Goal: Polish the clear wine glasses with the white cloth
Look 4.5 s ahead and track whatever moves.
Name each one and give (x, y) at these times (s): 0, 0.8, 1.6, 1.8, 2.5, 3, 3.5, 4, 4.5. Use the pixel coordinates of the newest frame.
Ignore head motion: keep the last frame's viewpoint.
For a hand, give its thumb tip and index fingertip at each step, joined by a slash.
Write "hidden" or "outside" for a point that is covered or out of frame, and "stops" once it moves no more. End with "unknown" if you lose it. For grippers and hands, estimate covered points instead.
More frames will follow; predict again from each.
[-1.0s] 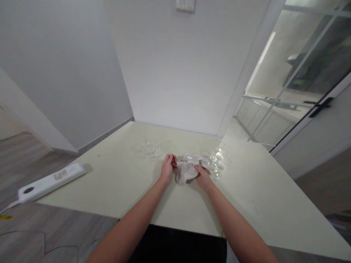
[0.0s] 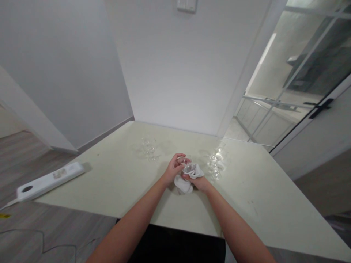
white cloth: (188, 179) (187, 180) (189, 183) (190, 182) (189, 171) (183, 176) (182, 181) (186, 183) (185, 183)
clear wine glass: (185, 165) (187, 165) (186, 163) (187, 162) (176, 156) (176, 151) (191, 146) (203, 147) (205, 149)
left hand: (187, 167)/(185, 157) (186, 166)/(187, 158) (185, 165)/(188, 157) (188, 167)/(189, 157) (175, 152)/(174, 146) (182, 158)/(173, 144) (200, 149)/(193, 137) (209, 147)/(203, 137) (210, 150)/(205, 139)
right hand: (182, 177)/(182, 168) (183, 177)/(182, 170) (187, 174)/(185, 173) (187, 174)/(187, 173) (193, 164)/(193, 162) (187, 167)/(185, 165) (182, 177)/(179, 174) (183, 175)/(180, 172) (184, 180)/(181, 175)

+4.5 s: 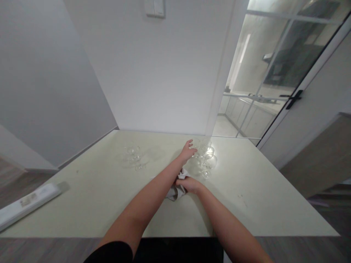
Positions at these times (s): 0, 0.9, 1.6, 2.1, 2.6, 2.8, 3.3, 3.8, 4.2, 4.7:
white cloth: (177, 188) (169, 183) (171, 182) (181, 170) (184, 166) (184, 168) (184, 173) (185, 175) (179, 177) (179, 180)
clear wine glass: (136, 159) (136, 159) (137, 161) (160, 173) (167, 176) (171, 181) (173, 172) stops
left hand: (199, 150)/(193, 140) (148, 163)/(140, 157) (144, 161)/(136, 159) (169, 177)/(166, 166) (175, 185)/(173, 182) (175, 188)/(178, 179) (174, 175)/(170, 166) (175, 181)/(178, 171) (162, 163)/(167, 171) (163, 166)/(167, 172)
right hand: (175, 185)/(172, 180) (174, 179)/(172, 175) (174, 185)/(174, 179) (172, 185)/(172, 169) (192, 162)/(181, 162) (193, 161)/(181, 162) (183, 165)/(176, 164) (185, 168)/(184, 167) (178, 179)/(180, 168) (177, 183)/(179, 168)

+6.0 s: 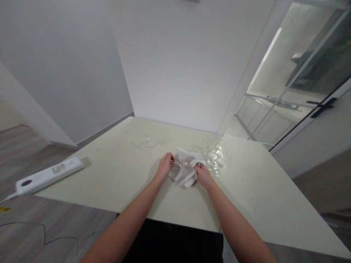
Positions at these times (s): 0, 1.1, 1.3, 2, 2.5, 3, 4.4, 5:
white cloth: (185, 169) (187, 180) (187, 181) (190, 181) (190, 181) (189, 177) (187, 182) (188, 184)
clear wine glass: (184, 164) (184, 171) (184, 172) (185, 172) (186, 171) (184, 168) (183, 162) (183, 161)
left hand: (172, 153)/(174, 160) (176, 155)/(178, 163) (176, 156)/(178, 164) (177, 156)/(179, 164) (177, 156)/(178, 164) (174, 154)/(177, 161) (185, 165)/(180, 158) (182, 165)/(185, 155)
right hand: (191, 166)/(190, 162) (187, 170)/(184, 166) (185, 173)/(182, 169) (186, 172)/(186, 171) (187, 170)/(185, 166) (186, 172)/(186, 161) (185, 171)/(184, 166) (183, 176)/(182, 170)

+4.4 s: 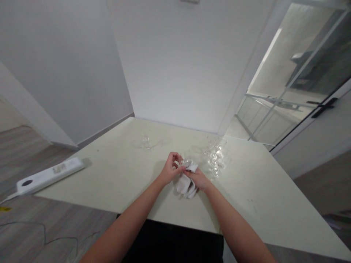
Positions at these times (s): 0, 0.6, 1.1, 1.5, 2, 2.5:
white cloth: (186, 183) (188, 184) (189, 185) (187, 175) (185, 180) (182, 190)
clear wine glass: (183, 163) (183, 162) (181, 162) (172, 156) (172, 160) (182, 151)
left hand: (185, 166)/(180, 159) (181, 165)/(185, 156) (187, 168)/(184, 159) (173, 154)/(174, 150) (182, 165)/(173, 150) (189, 155)/(182, 142)
right hand: (184, 172)/(183, 167) (182, 176)/(181, 171) (183, 175)/(183, 171) (192, 163)/(190, 164) (185, 170)/(182, 168) (181, 186)/(178, 182)

